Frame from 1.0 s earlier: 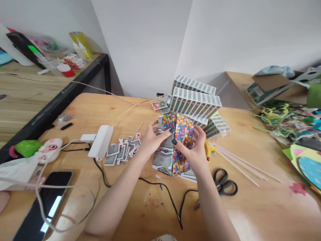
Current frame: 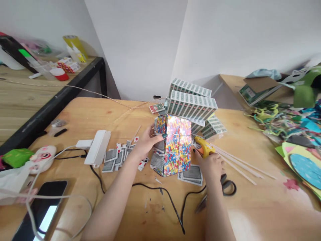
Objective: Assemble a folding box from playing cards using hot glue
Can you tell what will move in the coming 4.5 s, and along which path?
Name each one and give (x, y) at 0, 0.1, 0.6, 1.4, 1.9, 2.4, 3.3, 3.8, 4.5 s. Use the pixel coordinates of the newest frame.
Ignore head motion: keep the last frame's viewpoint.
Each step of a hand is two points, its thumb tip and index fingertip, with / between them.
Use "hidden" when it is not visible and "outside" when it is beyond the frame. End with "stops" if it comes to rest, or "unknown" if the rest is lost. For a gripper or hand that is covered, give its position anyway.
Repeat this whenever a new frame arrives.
colorful playing-card box: (172, 145) (171, 145) (170, 145) (166, 148) (163, 148) stops
yellow hot glue gun: (204, 146) (204, 146) (212, 148) (199, 142) (194, 135) (192, 138) (193, 139) (193, 139) (195, 145)
left hand: (166, 137)/(163, 124) (165, 137)/(162, 124) (162, 131)/(158, 126) (160, 127)/(161, 129) (159, 125)/(159, 126) (157, 125)/(155, 124) stops
right hand: (196, 150)/(212, 154) (196, 150)/(214, 155) (206, 151)/(215, 154) (192, 148)/(201, 152) (194, 144)/(200, 144) (189, 144)/(196, 141) (193, 147)/(197, 147) (196, 149)/(198, 149) (199, 155)/(200, 156)

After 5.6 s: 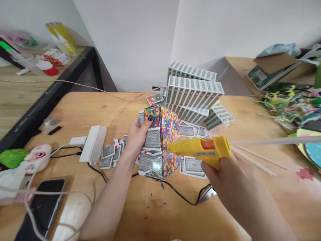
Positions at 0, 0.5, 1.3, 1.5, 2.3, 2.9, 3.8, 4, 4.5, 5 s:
colorful playing-card box: (159, 142) (158, 144) (157, 146) (157, 146) (156, 146) (156, 146) (156, 144) (156, 145) (160, 149) (164, 166)
yellow hot glue gun: (203, 149) (211, 145) (214, 137) (221, 136) (214, 135) (215, 144) (211, 153) (216, 136) (197, 139) (200, 142)
left hand: (153, 117)/(154, 117) (156, 119)/(155, 118) (160, 123)/(157, 119) (159, 122)/(156, 119) (160, 121)/(157, 119) (159, 121)/(156, 118) (157, 120)/(155, 118) (157, 120)/(155, 118) (154, 118)/(156, 117) (161, 159)/(162, 137)
right hand: (207, 159)/(212, 170) (213, 158)/(218, 164) (207, 146)/(219, 148) (207, 144)/(220, 144) (207, 146)/(216, 151) (209, 154)/(214, 154) (205, 158)/(219, 174) (205, 143)/(208, 148) (194, 138)/(203, 132) (174, 150)/(179, 131)

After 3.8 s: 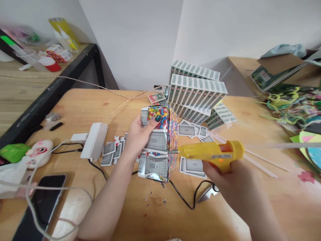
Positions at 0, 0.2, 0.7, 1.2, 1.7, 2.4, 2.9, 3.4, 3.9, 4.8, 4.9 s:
colorful playing-card box: (157, 143) (158, 143) (161, 147) (165, 165) (168, 167) (168, 167) (168, 169) (169, 173) (171, 179) (170, 168) (170, 167)
yellow hot glue gun: (213, 153) (218, 136) (199, 138) (202, 142) stops
left hand: (159, 118)/(157, 116) (159, 118)/(157, 116) (156, 115)/(158, 116) (163, 157)/(163, 136) (170, 163)/(170, 146) (174, 158)/(168, 144) (171, 167)/(167, 153) (176, 177)/(174, 159) (183, 180)/(178, 158) (182, 167)/(179, 148) (181, 166)/(178, 147)
right hand: (207, 158)/(220, 174) (206, 143)/(209, 148) (196, 137)/(205, 131) (175, 149)/(180, 130) (176, 153)/(181, 127) (174, 153)/(181, 128) (174, 151)/(186, 127) (174, 149)/(172, 133) (177, 151)/(173, 134) (177, 144)/(174, 128) (178, 143)/(175, 128)

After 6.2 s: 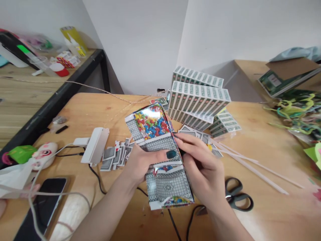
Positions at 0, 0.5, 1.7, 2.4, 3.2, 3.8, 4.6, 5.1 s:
colorful playing-card box: (160, 156) (161, 154) (160, 152) (161, 154) (155, 153) (155, 150) stops
left hand: (176, 154)/(172, 134) (172, 150)/(167, 133) (175, 156)/(170, 138) (177, 152)/(169, 134) (173, 154)/(167, 141) (169, 153)/(167, 135) (169, 151)/(162, 132) (167, 149)/(164, 134)
right hand: (185, 152)/(173, 142) (188, 155)/(182, 149) (184, 151)/(189, 154) (180, 150)/(183, 148) (176, 160)/(180, 153) (181, 160)/(178, 157) (181, 163)/(178, 162) (180, 161)/(179, 164)

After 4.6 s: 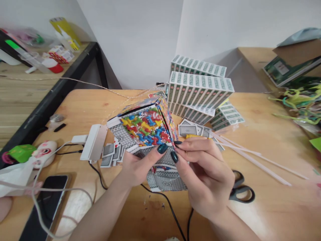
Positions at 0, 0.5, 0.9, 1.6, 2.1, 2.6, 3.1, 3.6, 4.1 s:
left hand: (166, 146)/(160, 126) (165, 144)/(162, 128) (167, 144)/(162, 129) (161, 142)/(152, 124) (158, 143)/(151, 125) (161, 142)/(156, 129) (156, 141)/(150, 123) (158, 143)/(151, 125) (160, 138)/(156, 121)
right hand: (179, 159)/(175, 158) (178, 157)/(177, 160) (178, 153)/(176, 158) (176, 148)/(171, 146) (174, 148)/(171, 141) (174, 148)/(172, 141) (171, 149)/(171, 140) (171, 147)/(176, 142) (175, 151)/(178, 141)

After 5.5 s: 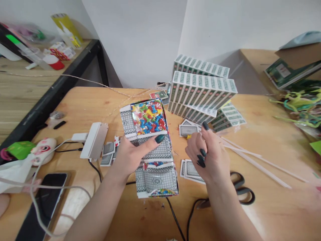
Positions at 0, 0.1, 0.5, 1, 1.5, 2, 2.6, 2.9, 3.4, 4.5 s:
colorful playing-card box: (151, 147) (151, 147) (150, 147) (151, 148) (146, 145) (144, 144) (141, 143) (150, 149) (152, 157) (158, 148)
left hand: (162, 136)/(159, 120) (162, 137)/(159, 122) (162, 136)/(157, 119) (164, 138)/(158, 117) (158, 134)/(150, 118) (157, 132)/(151, 121) (155, 132)/(150, 123) (162, 139)/(158, 129) (166, 143)/(162, 132) (175, 156)/(173, 134)
right hand: (205, 125)/(204, 155) (199, 129)/(193, 148) (188, 136)/(185, 132) (201, 127)/(203, 156) (192, 134)/(186, 132) (194, 130)/(189, 128) (181, 137)/(177, 126) (174, 143)/(178, 153) (175, 148)/(166, 126) (172, 146)/(175, 123)

